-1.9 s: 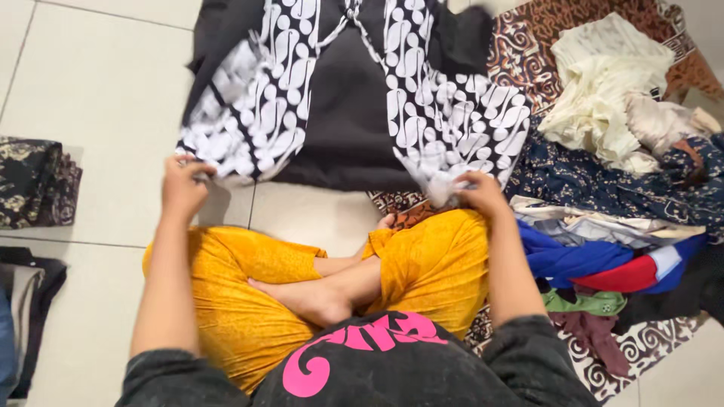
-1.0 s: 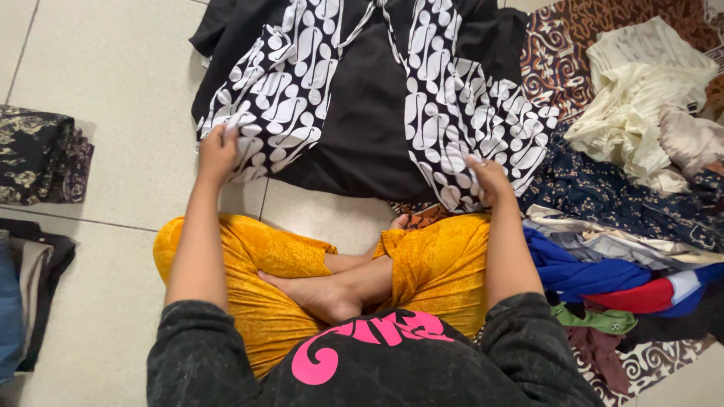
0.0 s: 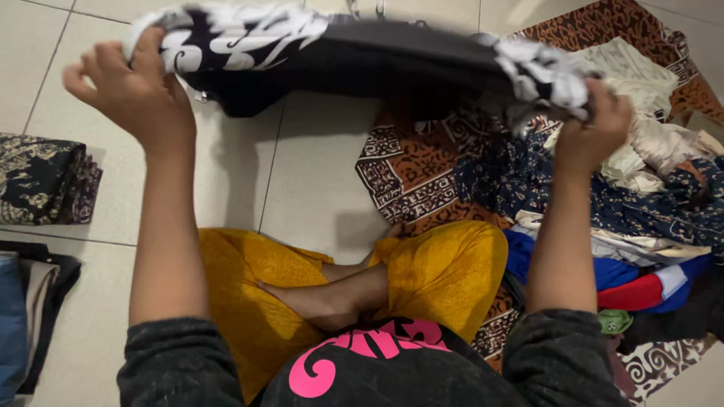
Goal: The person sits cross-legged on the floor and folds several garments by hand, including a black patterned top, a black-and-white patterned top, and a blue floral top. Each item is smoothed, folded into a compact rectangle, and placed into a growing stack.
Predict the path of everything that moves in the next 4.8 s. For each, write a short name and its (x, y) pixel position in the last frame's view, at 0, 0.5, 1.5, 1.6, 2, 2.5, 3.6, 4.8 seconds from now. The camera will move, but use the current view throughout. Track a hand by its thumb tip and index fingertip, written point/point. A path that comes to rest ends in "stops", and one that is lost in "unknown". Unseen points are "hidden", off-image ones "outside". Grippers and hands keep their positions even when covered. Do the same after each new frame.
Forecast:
black-and-white patterned top: (362, 62) (364, 150) (365, 92) (339, 130) (307, 185) (329, 202) (342, 185) (309, 197)
left hand: (157, 76)/(170, 63) (182, 235)/(184, 221) (124, 118)/(120, 94) (124, 168)/(121, 152) (220, 248)/(212, 238) (268, 267)/(249, 263) (277, 253)/(280, 249) (111, 120)/(110, 127)
right hand: (580, 116)/(578, 95) (511, 251)/(507, 238) (579, 179)/(591, 178) (498, 232)/(500, 223) (371, 251)/(369, 235) (367, 326)/(351, 303) (358, 108)/(361, 105) (449, 79)/(450, 72)

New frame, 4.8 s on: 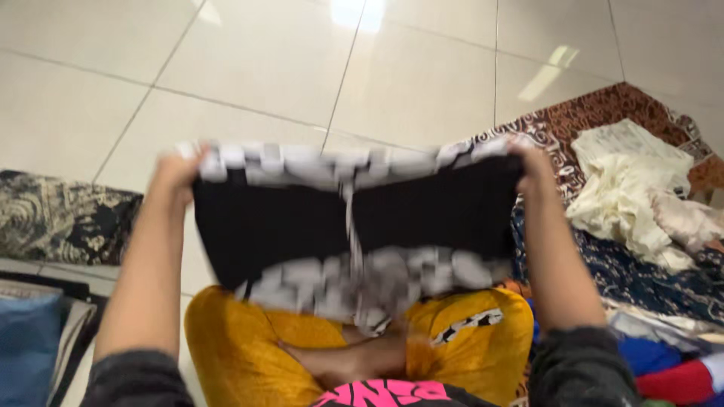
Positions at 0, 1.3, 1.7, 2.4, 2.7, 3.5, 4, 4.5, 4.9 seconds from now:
black-and-white patterned top: (356, 226) (396, 155) (413, 156) (399, 173) (409, 172) (401, 157) (403, 159) (409, 165) (394, 169)
left hand: (210, 135)/(208, 139) (275, 219)/(267, 216) (299, 201)/(286, 192) (288, 214)/(292, 204) (302, 189)/(288, 181) (323, 210)/(325, 202) (477, 229)/(465, 204) (459, 202)/(453, 201) (488, 235)/(485, 229)
right hand: (513, 137)/(514, 131) (512, 256)/(519, 260) (530, 227)/(558, 224) (446, 170)/(450, 168) (464, 170)/(481, 161) (365, 223)/(360, 206) (554, 244)/(565, 243) (526, 214)/(530, 213) (554, 209)/(550, 220)

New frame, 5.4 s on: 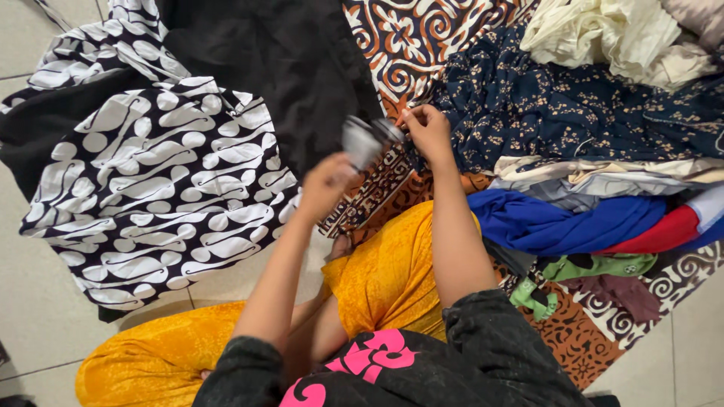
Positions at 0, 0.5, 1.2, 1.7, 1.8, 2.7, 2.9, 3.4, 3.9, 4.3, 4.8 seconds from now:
black-and-white patterned top: (198, 136) (200, 140) (204, 144) (176, 144) (176, 141) (196, 121) (199, 116) (212, 113) (248, 100) (224, 127) (254, 164)
left hand: (351, 174)/(351, 165) (319, 132)/(280, 120) (323, 80)/(318, 83) (212, 126)/(195, 112) (190, 167)/(151, 160) (158, 165)/(177, 158) (149, 177)/(169, 172) (181, 231)/(147, 232) (225, 218)/(245, 178) (222, 258)/(229, 222) (257, 212)/(225, 180)
right hand: (405, 111)/(408, 118) (368, 158)/(382, 142) (369, 185)/(374, 148) (367, 170)/(362, 159) (364, 168)/(359, 158) (387, 155)/(371, 138) (395, 160)/(375, 141) (403, 171)/(380, 155) (346, 196)/(310, 169) (359, 209)/(320, 186) (315, 128)/(325, 122)

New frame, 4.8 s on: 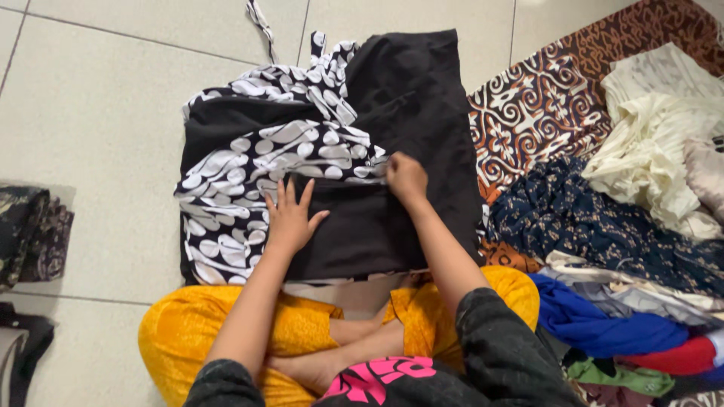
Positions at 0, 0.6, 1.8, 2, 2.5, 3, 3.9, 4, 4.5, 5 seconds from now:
black-and-white patterned top: (334, 175) (341, 186) (327, 144) (330, 145) (327, 149) (352, 146) (350, 149) (347, 143) (347, 141) (342, 175)
left hand: (326, 213)/(311, 181) (257, 189)/(248, 165) (247, 175)/(248, 167) (231, 201)/(238, 199) (288, 201)/(272, 178) (314, 191)/(312, 166) (324, 147)/(319, 125) (299, 127)/(287, 106) (270, 101)/(261, 52) (245, 160)/(250, 149)
right hand: (389, 161)/(397, 159) (396, 150)/(393, 131) (459, 181)/(455, 172) (470, 201)/(456, 189) (406, 164)/(416, 145) (410, 169)/(423, 153) (363, 154)/(364, 135) (371, 135)/(372, 117) (406, 76)/(411, 26) (440, 158)/(444, 137)

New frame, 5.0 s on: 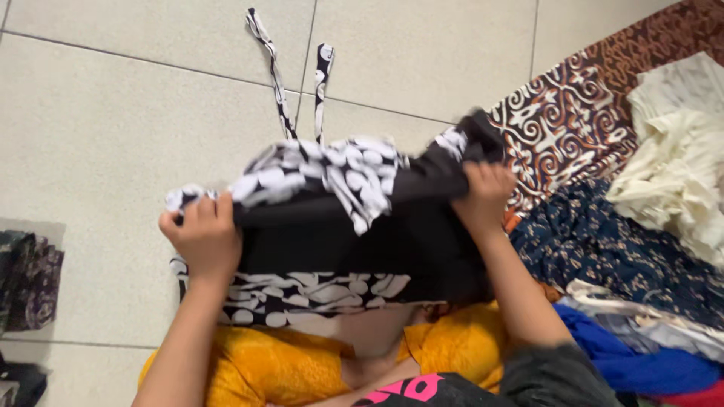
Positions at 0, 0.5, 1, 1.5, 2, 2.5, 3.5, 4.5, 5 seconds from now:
black-and-white patterned top: (339, 220) (313, 221) (304, 226) (313, 217) (310, 231) (315, 256) (323, 266) (313, 248) (329, 251)
left hand: (223, 210)/(227, 197) (208, 225)/(213, 221) (187, 274)/(196, 266) (341, 229)/(329, 199) (404, 292)/(390, 253) (429, 296)/(437, 288) (418, 276)/(418, 275) (311, 276)/(330, 256) (282, 295)/(288, 280)
right hand: (456, 191)/(462, 169) (425, 228)/(415, 209) (429, 265)/(441, 237) (400, 207)/(418, 173) (449, 233)/(457, 234) (451, 183)/(468, 166) (481, 242)/(488, 221) (450, 208)/(447, 198) (453, 209)/(448, 201)

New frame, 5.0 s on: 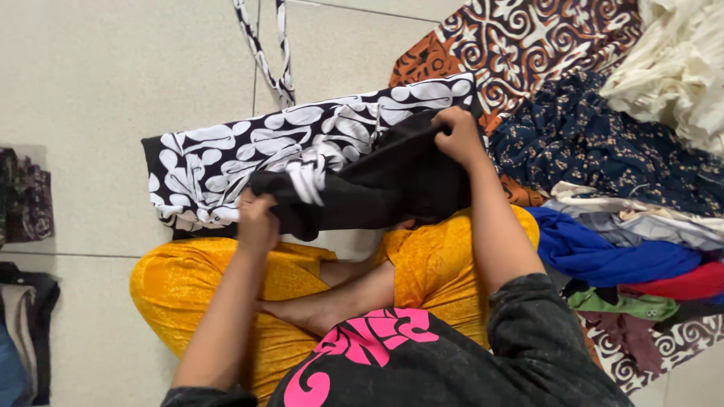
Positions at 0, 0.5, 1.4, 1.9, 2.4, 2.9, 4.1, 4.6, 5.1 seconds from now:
black-and-white patterned top: (319, 164) (313, 162) (328, 165) (331, 155) (335, 154) (336, 153) (313, 136) (315, 164) (317, 158)
left hand: (274, 198)/(280, 184) (280, 211)/(275, 208) (318, 197)/(321, 189) (311, 204)/(300, 189) (366, 248)/(349, 222) (376, 232)/(358, 213) (337, 235)/(336, 225) (236, 141)/(244, 137) (233, 132)/(214, 119)
right hand: (439, 133)/(435, 125) (444, 121)/(440, 118) (470, 123)/(468, 119) (481, 132)/(475, 131) (469, 134)/(454, 117) (461, 138)/(455, 115) (462, 120)/(455, 112) (451, 115)/(449, 113) (457, 113)/(459, 106)

